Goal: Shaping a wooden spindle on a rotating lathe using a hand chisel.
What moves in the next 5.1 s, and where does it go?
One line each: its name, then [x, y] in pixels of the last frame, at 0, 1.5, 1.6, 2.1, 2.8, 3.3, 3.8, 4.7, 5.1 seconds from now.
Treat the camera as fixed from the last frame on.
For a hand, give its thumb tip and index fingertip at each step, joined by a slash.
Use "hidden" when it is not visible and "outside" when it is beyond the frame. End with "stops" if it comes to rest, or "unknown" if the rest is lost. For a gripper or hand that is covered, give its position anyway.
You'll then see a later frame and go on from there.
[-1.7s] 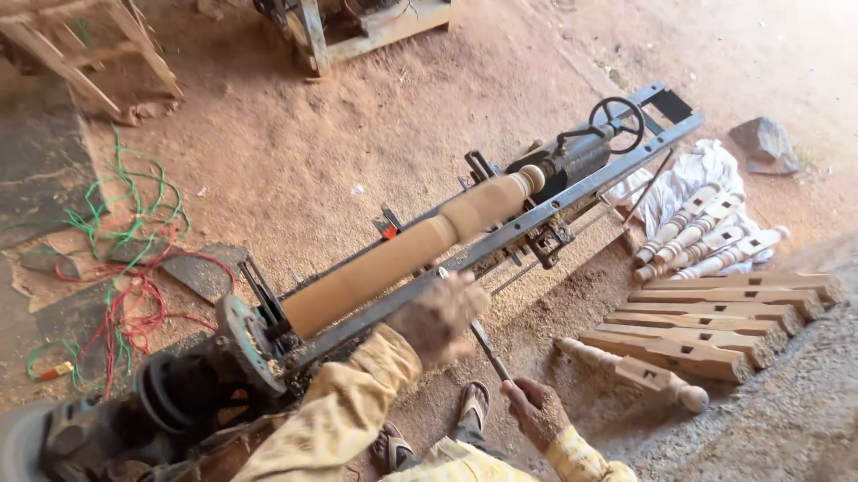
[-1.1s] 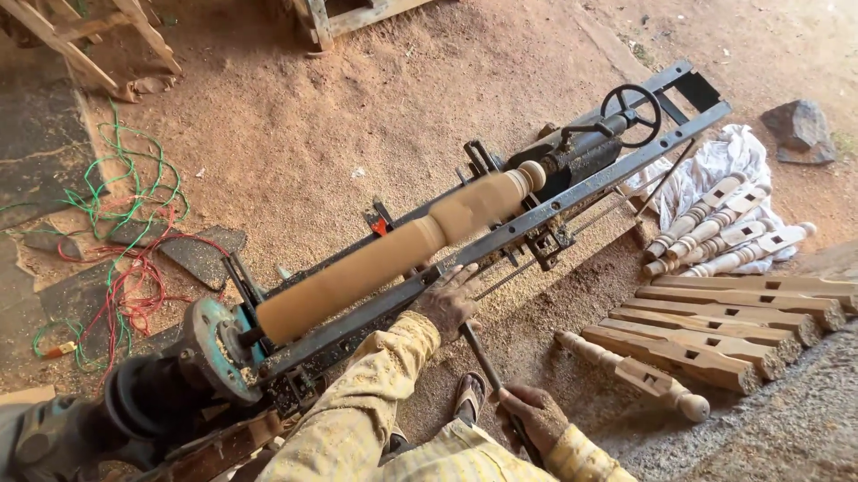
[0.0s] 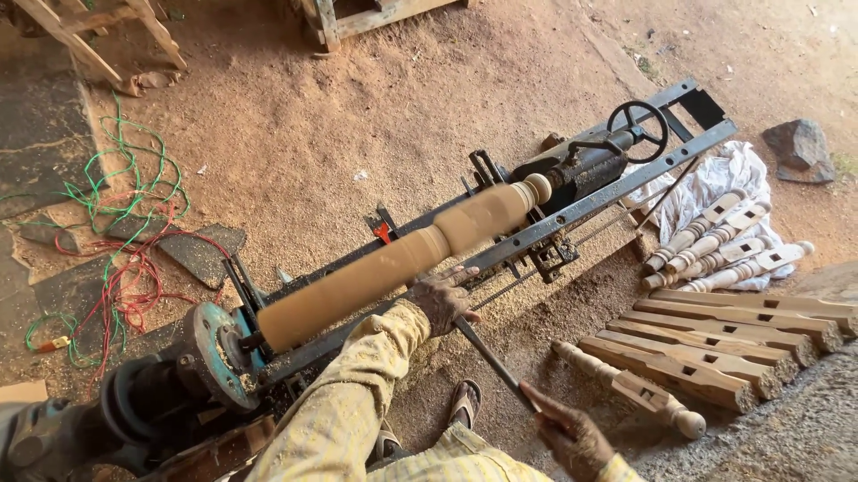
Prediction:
long metal turning chisel: [492, 359] [494, 359] [491, 360] [474, 369] [479, 363] [494, 355] [475, 365] [462, 377] [466, 374]
left hand: [479, 323]/[449, 312] [469, 322]/[459, 308] [468, 322]/[458, 306] [468, 322]/[468, 285] [468, 321]/[467, 290] [470, 314]/[464, 287] [452, 329]/[444, 299] stops
right hand: [537, 425]/[523, 388] [544, 414]/[524, 377] [540, 418]/[521, 381] [503, 441]/[501, 408] [505, 436]/[502, 396] [536, 412]/[522, 377] [521, 422]/[506, 386] [488, 454]/[492, 417] [501, 451]/[494, 413]

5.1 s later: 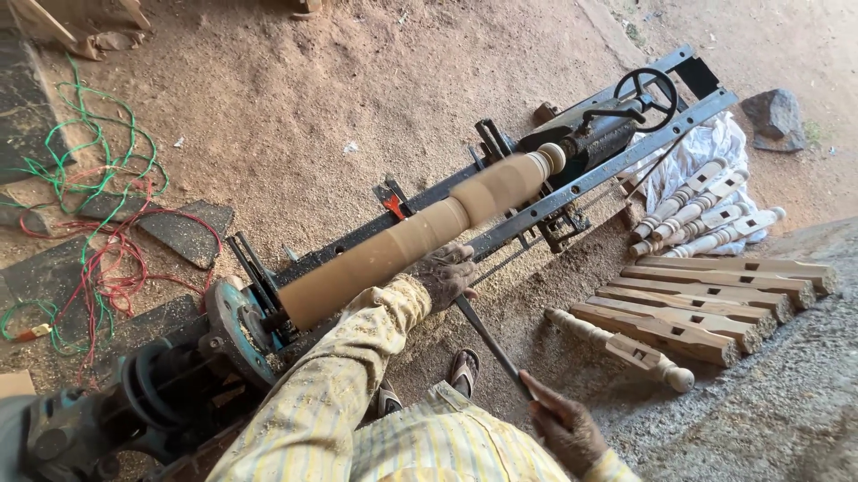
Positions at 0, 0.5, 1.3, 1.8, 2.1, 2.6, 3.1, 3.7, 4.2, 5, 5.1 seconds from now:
long metal turning chisel: [491, 343] [488, 339] [474, 351] [478, 342] [477, 342] [484, 329] [472, 349] [459, 360] [454, 357] [468, 351] [467, 354]
left hand: [475, 301]/[468, 269] [460, 306]/[456, 279] [461, 304]/[455, 271] [466, 308]/[461, 274] [465, 308]/[459, 278] [457, 298]/[451, 273] [444, 316]/[444, 296] [445, 315]/[443, 279] [447, 316]/[444, 281] [443, 315]/[442, 287] [442, 318]/[441, 288]
right hand: [532, 413]/[522, 378] [541, 386]/[523, 356] [518, 419]/[511, 387] [511, 415]/[510, 380] [504, 415]/[503, 382] [537, 383]/[520, 351] [529, 401]/[510, 367] [503, 424]/[496, 395] [485, 431]/[481, 401] [525, 405]/[508, 371] [523, 406]/[505, 373]

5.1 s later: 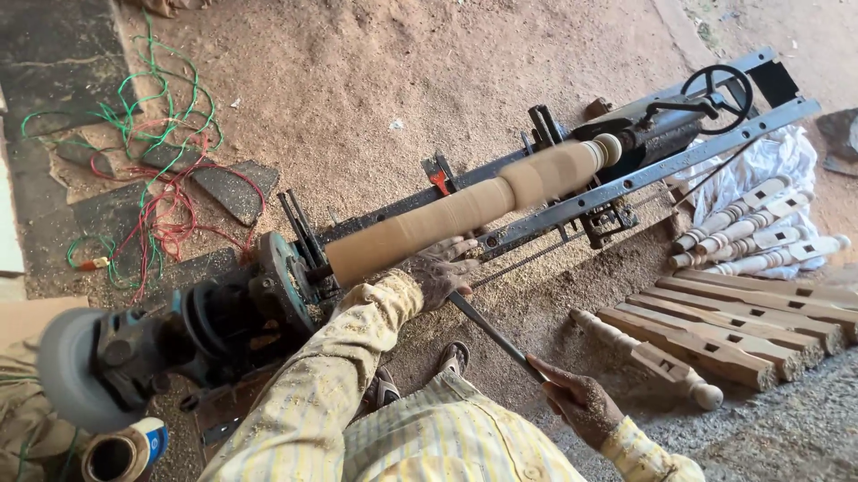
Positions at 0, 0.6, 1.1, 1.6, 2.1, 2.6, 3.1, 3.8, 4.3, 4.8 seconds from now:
long metal turning chisel: [492, 332] [479, 344] [478, 343] [483, 341] [485, 337] [476, 343] [469, 348] [472, 348] [476, 348] [465, 348]
left hand: [471, 294]/[474, 265] [468, 301]/[469, 266] [474, 295]/[477, 260] [481, 296]/[480, 264] [467, 301]/[467, 268] [456, 300]/[461, 269] [463, 306]/[459, 271] [476, 297]/[475, 263] [466, 306]/[458, 271] [447, 315]/[448, 275]
right hand: [543, 390]/[529, 355] [518, 421]/[515, 383] [506, 424]/[508, 389] [509, 423]/[509, 386] [532, 400]/[520, 363] [526, 406]/[512, 368] [508, 425]/[508, 394] [488, 428]/[493, 394] [512, 420]/[505, 381] [516, 410]/[501, 373]

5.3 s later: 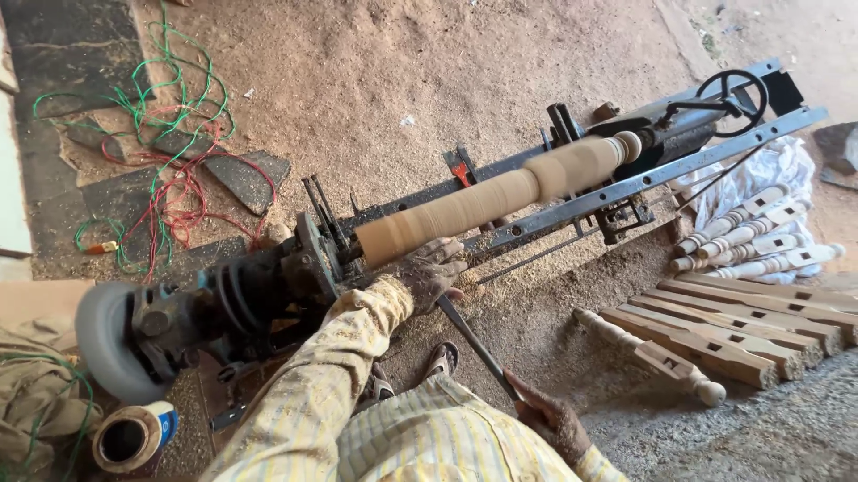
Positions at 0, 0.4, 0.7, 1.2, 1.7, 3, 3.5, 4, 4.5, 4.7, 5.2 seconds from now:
long metal turning chisel: [473, 341] [482, 342] [483, 340] [490, 336] [486, 337] [474, 345] [479, 346] [473, 348] [465, 354] [467, 351] [469, 347]
right hand: [518, 409]/[512, 376] [514, 417]/[517, 388] [502, 421]/[508, 389] [524, 410]/[516, 373] [531, 399]/[520, 366] [500, 422]/[505, 395] [519, 420]/[512, 382] [518, 412]/[507, 376] [504, 425]/[498, 390] [502, 423]/[502, 393] [494, 423]/[499, 393]

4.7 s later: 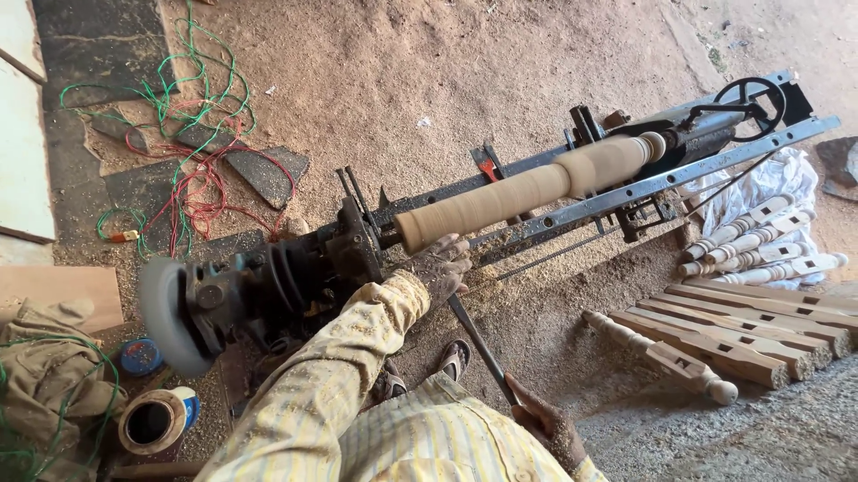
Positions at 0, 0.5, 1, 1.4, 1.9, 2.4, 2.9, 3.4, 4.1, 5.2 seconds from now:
long metal turning chisel: [479, 340] [481, 335] [485, 335] [487, 335] [483, 338] [488, 339] [501, 335] [490, 341] [487, 337] [486, 335]
left hand: [466, 292]/[470, 260] [470, 298]/[477, 260] [468, 298]/[474, 259] [465, 299]/[466, 262] [463, 296]/[467, 265] [482, 291]/[480, 260] [499, 286]/[502, 252] [464, 297]/[468, 269] [461, 291]/[471, 261] [453, 247]/[477, 242]
right hand: [515, 408]/[515, 379] [508, 408]/[512, 379] [525, 404]/[521, 370] [531, 397]/[521, 363] [527, 407]/[519, 372] [521, 408]/[523, 378] [527, 407]/[530, 382] [529, 408]/[526, 375] [535, 394]/[525, 363] [520, 404]/[519, 373]

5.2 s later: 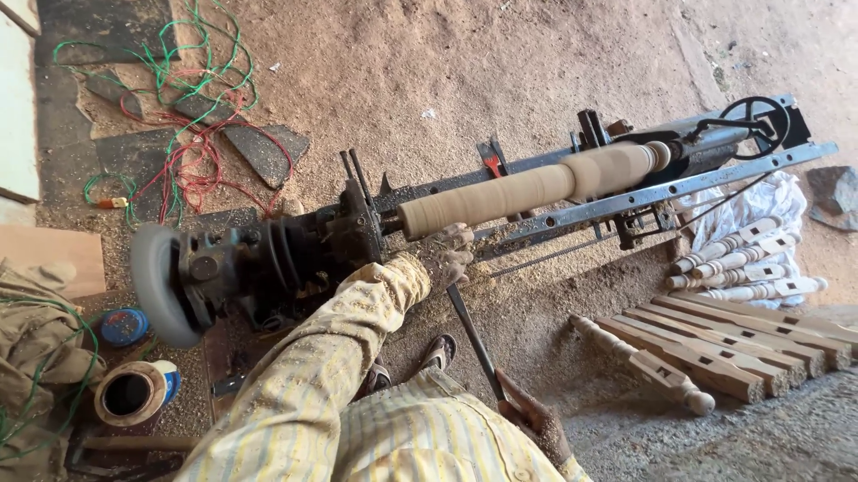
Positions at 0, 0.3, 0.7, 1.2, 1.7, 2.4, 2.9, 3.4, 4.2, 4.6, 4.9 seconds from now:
long metal turning chisel: [473, 335] [476, 335] [483, 331] [489, 328] [497, 324] [493, 320] [482, 326] [473, 328] [472, 332] [483, 328] [493, 321]
left hand: [449, 244]/[473, 241] [460, 255]/[488, 249] [464, 278]/[492, 264] [498, 278]/[513, 252] [492, 282]/[491, 252] [472, 289]/[475, 258] [460, 292]/[467, 261] [451, 298]/[464, 266] [461, 288]/[469, 257] [481, 284]/[486, 255] [494, 278]/[497, 250]
right hand: [501, 406]/[503, 375] [499, 404]/[503, 376] [502, 404]/[507, 376] [509, 403]/[513, 374] [528, 392]/[524, 357] [535, 378]/[525, 346] [530, 382]/[518, 350] [521, 384]/[509, 357] [507, 403]/[507, 376] [506, 400]/[510, 370] [512, 403]/[515, 371]

